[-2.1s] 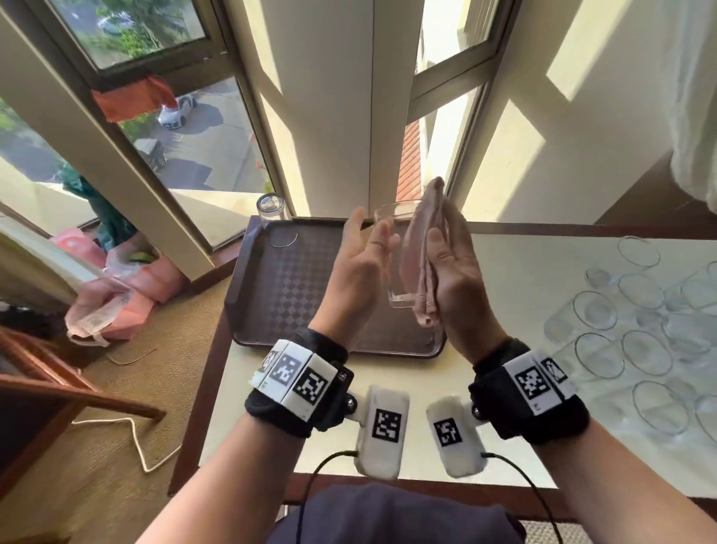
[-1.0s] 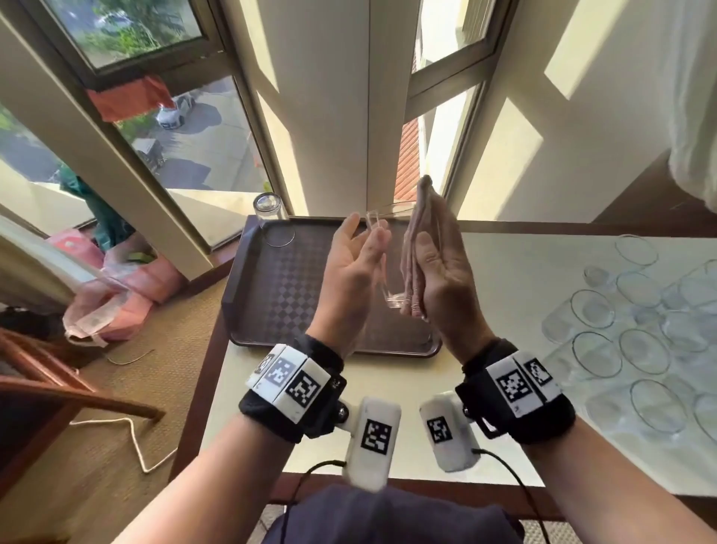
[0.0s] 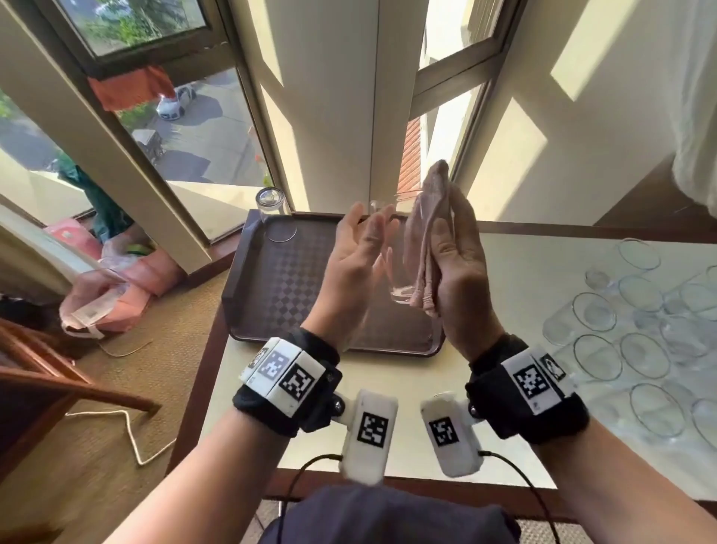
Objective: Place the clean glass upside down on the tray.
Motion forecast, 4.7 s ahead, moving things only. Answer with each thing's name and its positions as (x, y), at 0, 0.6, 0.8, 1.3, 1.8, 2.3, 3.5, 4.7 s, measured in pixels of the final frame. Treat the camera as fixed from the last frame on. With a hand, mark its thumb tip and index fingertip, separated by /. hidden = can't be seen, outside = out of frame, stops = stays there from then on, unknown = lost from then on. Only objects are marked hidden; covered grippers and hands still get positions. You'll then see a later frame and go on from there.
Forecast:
clear drinking glass: (400, 247) (402, 235) (402, 242) (400, 251) (411, 253) (385, 248) (377, 318) (370, 316)
pink towel: (427, 240) (425, 224) (425, 247) (419, 265) (435, 307) (418, 319) (431, 328) (393, 319)
left hand: (392, 209)/(374, 203) (402, 212)/(409, 199) (404, 197)/(406, 201) (427, 226)/(409, 217) (431, 258)/(407, 214) (410, 268)/(384, 210) (408, 341)/(412, 289) (411, 338)/(414, 291)
right hand: (440, 221)/(440, 182) (431, 211)/(444, 164) (435, 218)/(419, 186) (425, 230)/(412, 201) (426, 254)/(399, 254) (431, 268)/(410, 283) (440, 342)/(421, 282) (392, 337)/(385, 321)

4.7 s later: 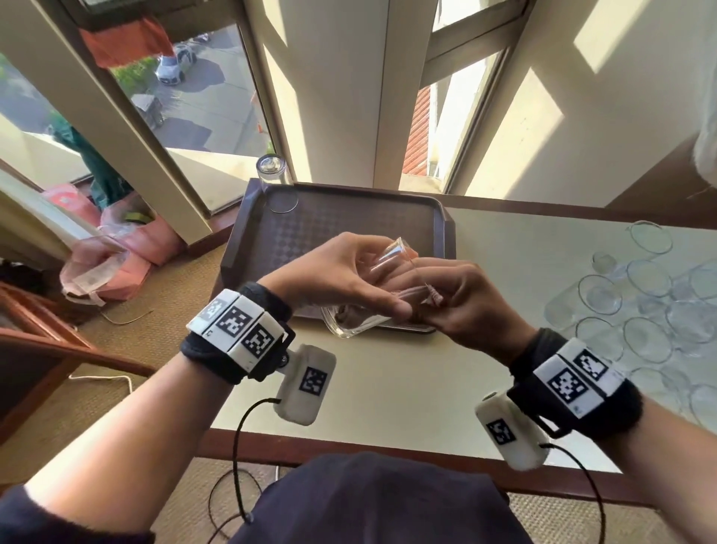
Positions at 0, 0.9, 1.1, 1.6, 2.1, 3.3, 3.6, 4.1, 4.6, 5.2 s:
clear drinking glass: (371, 288) (381, 193) (367, 185) (390, 196) (389, 203) (373, 187) (380, 198) (382, 220) (366, 218) (351, 221)
pink towel: (394, 292) (387, 208) (381, 199) (401, 207) (405, 211) (392, 200) (390, 205) (388, 222) (378, 227) (358, 225)
left hand: (411, 311)/(417, 265) (381, 239)/(366, 151) (367, 229)/(365, 163) (393, 244)/(366, 162) (387, 214)/(375, 185) (360, 189)/(373, 191) (377, 240)/(352, 169) (382, 253)/(358, 193) (366, 240)/(353, 206) (346, 233)/(334, 199)
right hand: (392, 310)/(386, 294) (402, 225)/(391, 181) (404, 221)/(397, 177) (411, 212)/(405, 191) (411, 233)/(395, 212) (404, 202)/(391, 184) (407, 207)/(393, 199) (411, 228)/(390, 230) (396, 234)/(379, 235) (382, 232)/(361, 230)

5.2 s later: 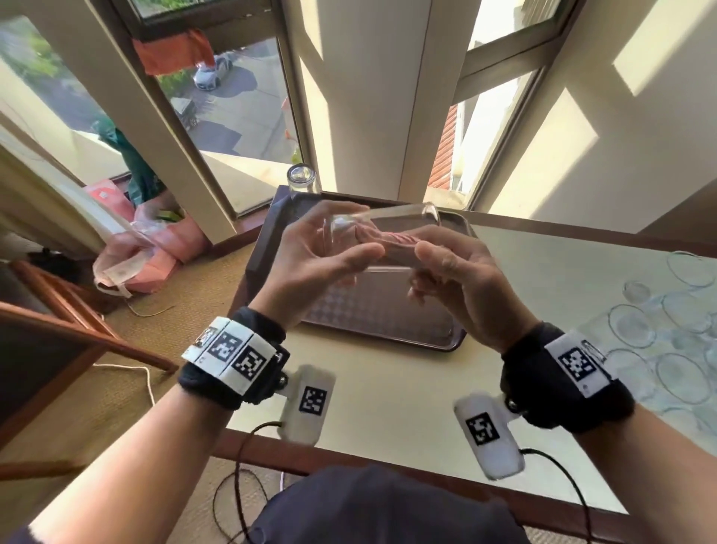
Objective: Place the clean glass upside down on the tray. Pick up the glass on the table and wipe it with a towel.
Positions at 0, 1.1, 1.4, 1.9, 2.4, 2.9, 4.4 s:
clear drinking glass: (382, 238) hidden hidden hidden (300, 217) stops
clear drinking glass: (615, 331) (615, 331) (615, 331) (615, 331) (615, 331) hidden (446, 257)
pink towel: (389, 241) hidden hidden hidden hidden hidden (470, 260)

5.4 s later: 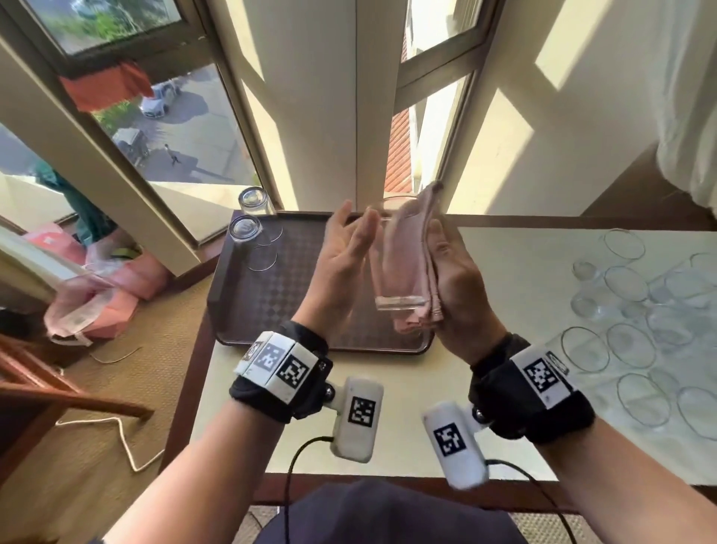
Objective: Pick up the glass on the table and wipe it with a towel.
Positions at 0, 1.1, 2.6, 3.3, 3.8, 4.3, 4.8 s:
clear drinking glass: (398, 256) (392, 261) (403, 269) (382, 274) (387, 259) (388, 252) (405, 255)
pink towel: (419, 260) (410, 259) (401, 263) (400, 282) (405, 270) (409, 258) (433, 287)
left hand: (389, 208)/(371, 204) (399, 223)/(363, 196) (406, 225)/(367, 206) (371, 217)/(383, 230) (389, 211)/(362, 210) (414, 215)/(377, 213) (404, 224)/(412, 219)
right hand: (429, 224)/(404, 206) (410, 230)/(418, 197) (394, 232)/(391, 218) (411, 242)/(372, 246) (416, 228)/(384, 220) (412, 219)/(389, 213) (434, 233)/(396, 238)

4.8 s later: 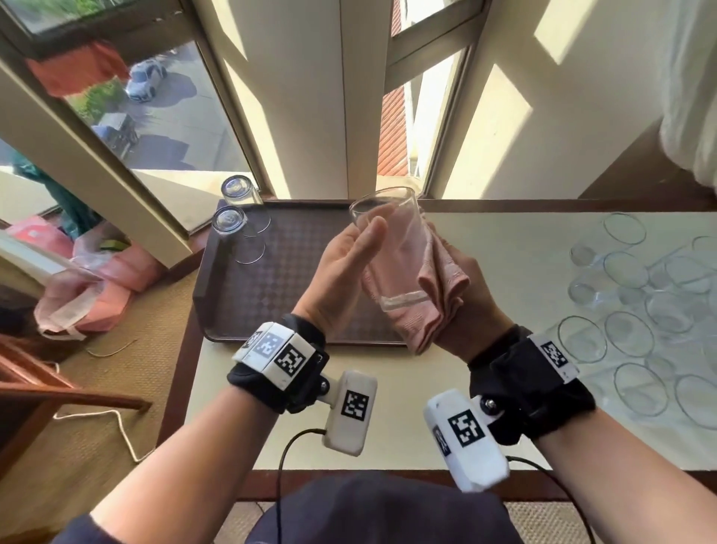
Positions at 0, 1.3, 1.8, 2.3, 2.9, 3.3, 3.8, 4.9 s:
clear drinking glass: (393, 249) (359, 310) (362, 323) (373, 318) (384, 302) (391, 273) (395, 255) (395, 245)
pink towel: (423, 283) (396, 275) (417, 285) (377, 326) (394, 309) (401, 279) (399, 259) (410, 250)
left hand: (389, 218)/(401, 210) (389, 308)/(393, 254) (388, 333)/(386, 279) (399, 318)/(400, 279) (382, 307)/(405, 297) (399, 312)/(384, 232) (390, 291)/(376, 216) (390, 282)/(373, 223)
right hand: (425, 225)/(383, 231) (418, 332)/(376, 287) (427, 297)/(424, 258) (390, 352)/(372, 316) (396, 312)/(387, 280) (409, 278)/(389, 261) (417, 260)/(393, 253) (417, 260)/(401, 233)

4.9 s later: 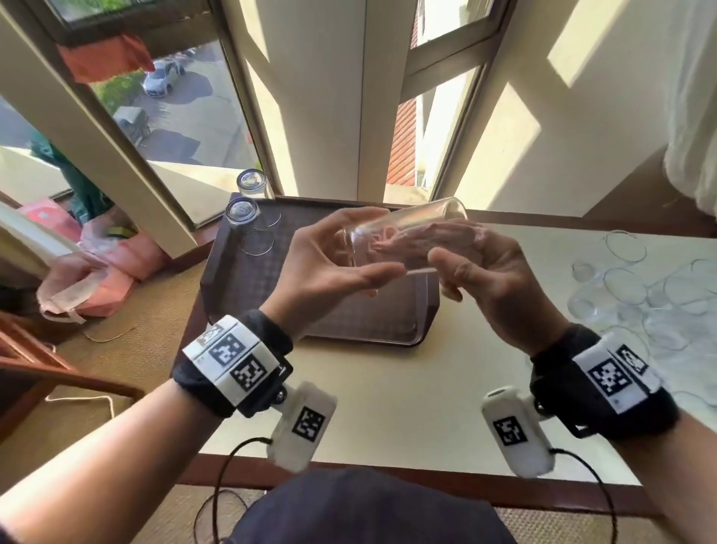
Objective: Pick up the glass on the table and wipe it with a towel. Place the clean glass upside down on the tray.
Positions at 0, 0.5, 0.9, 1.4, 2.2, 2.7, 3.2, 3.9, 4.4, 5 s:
clear drinking glass: (407, 238) (403, 246) (405, 248) (407, 249) (406, 244) (369, 280) hidden hidden (239, 268) (239, 268)
pink towel: (420, 243) (426, 249) (423, 246) (412, 256) (420, 249) (394, 278) hidden hidden hidden outside
left hand: (399, 272)/(386, 217) (410, 279)/(404, 242) (408, 281)/(398, 230) (396, 285)/(398, 217) (401, 258)/(397, 236) (362, 313)/(369, 252) unknown
right hand: (427, 253)/(413, 227) (423, 270)/(413, 244) (425, 259)/(427, 228) (433, 254)/(414, 259) (421, 271)/(414, 241) (401, 295)/(390, 274) unknown

